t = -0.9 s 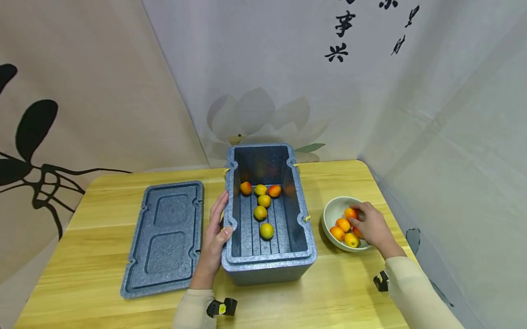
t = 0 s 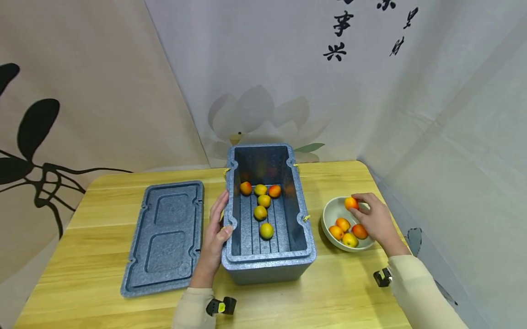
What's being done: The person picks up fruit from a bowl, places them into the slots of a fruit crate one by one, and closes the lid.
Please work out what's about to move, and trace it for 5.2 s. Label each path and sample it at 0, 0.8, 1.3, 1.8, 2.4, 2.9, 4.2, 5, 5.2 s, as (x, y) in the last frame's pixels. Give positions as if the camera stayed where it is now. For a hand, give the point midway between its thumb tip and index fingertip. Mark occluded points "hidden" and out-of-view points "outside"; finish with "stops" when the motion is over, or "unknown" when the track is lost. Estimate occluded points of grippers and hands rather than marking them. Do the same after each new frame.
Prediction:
red-yellow round fruit: (351, 204) (344, 192) (342, 187) (340, 182) (336, 174) (332, 171) (299, 160) (288, 166) (287, 165)
right hand: (346, 204) (339, 193) (337, 188) (336, 183) (332, 176) (329, 172) (296, 162) (284, 167) (282, 167)

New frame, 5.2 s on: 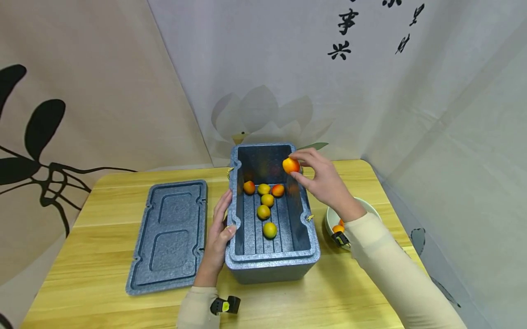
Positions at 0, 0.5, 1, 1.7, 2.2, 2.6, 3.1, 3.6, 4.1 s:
red-yellow round fruit: (291, 165) (253, 208) stops
right hand: (286, 166) (289, 167) (299, 168) (323, 172) (337, 183) (345, 193) (341, 203) (340, 211) (340, 218)

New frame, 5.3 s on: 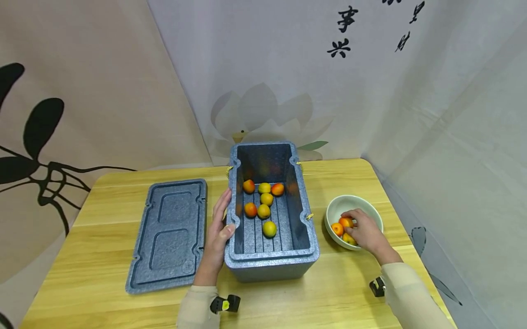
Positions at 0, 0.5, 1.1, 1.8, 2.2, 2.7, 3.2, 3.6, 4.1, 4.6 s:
orange-red round fruit: (346, 223) (345, 222) (345, 219) (348, 206) (346, 197) (340, 183) (338, 176) (329, 168) (318, 162) (309, 159)
right hand: (338, 222) (338, 221) (339, 219) (341, 207) (340, 197) (336, 184) (332, 177) (323, 168) (314, 162) (304, 160)

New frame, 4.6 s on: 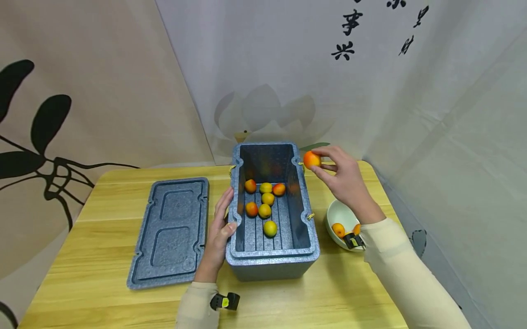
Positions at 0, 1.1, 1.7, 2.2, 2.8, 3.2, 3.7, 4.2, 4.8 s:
orange-red round fruit: (311, 160) (282, 158) (271, 163) (267, 166) (282, 220) stops
right hand: (306, 161) (278, 159) (265, 165) (260, 168) (271, 168) (286, 166) (323, 176) (334, 186) (335, 206)

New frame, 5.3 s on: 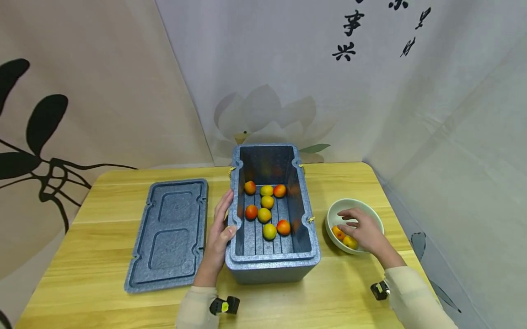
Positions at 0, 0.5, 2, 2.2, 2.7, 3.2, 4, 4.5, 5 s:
orange round fruit: (338, 232) (338, 232) (339, 230) (339, 228) (341, 217) (344, 207) (343, 189) (339, 180) (330, 171)
right hand: (333, 221) (332, 226) (330, 228) (331, 226) (334, 217) (336, 206) (337, 189) (332, 180) (322, 170)

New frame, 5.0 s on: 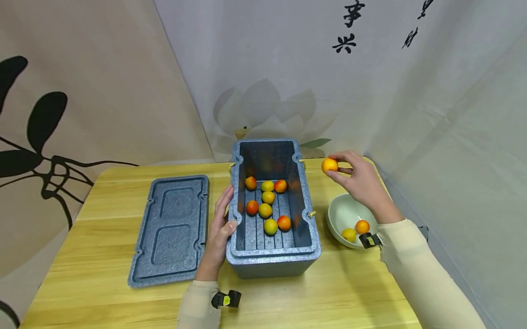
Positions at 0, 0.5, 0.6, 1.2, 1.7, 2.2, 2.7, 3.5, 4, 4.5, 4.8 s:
orange round fruit: (330, 165) (316, 158) (314, 157) (300, 156) (290, 162) (282, 203) stops
right hand: (323, 165) (309, 159) (307, 158) (292, 157) (282, 162) (281, 166) (287, 164) (332, 169) (349, 189) (348, 210) (348, 218)

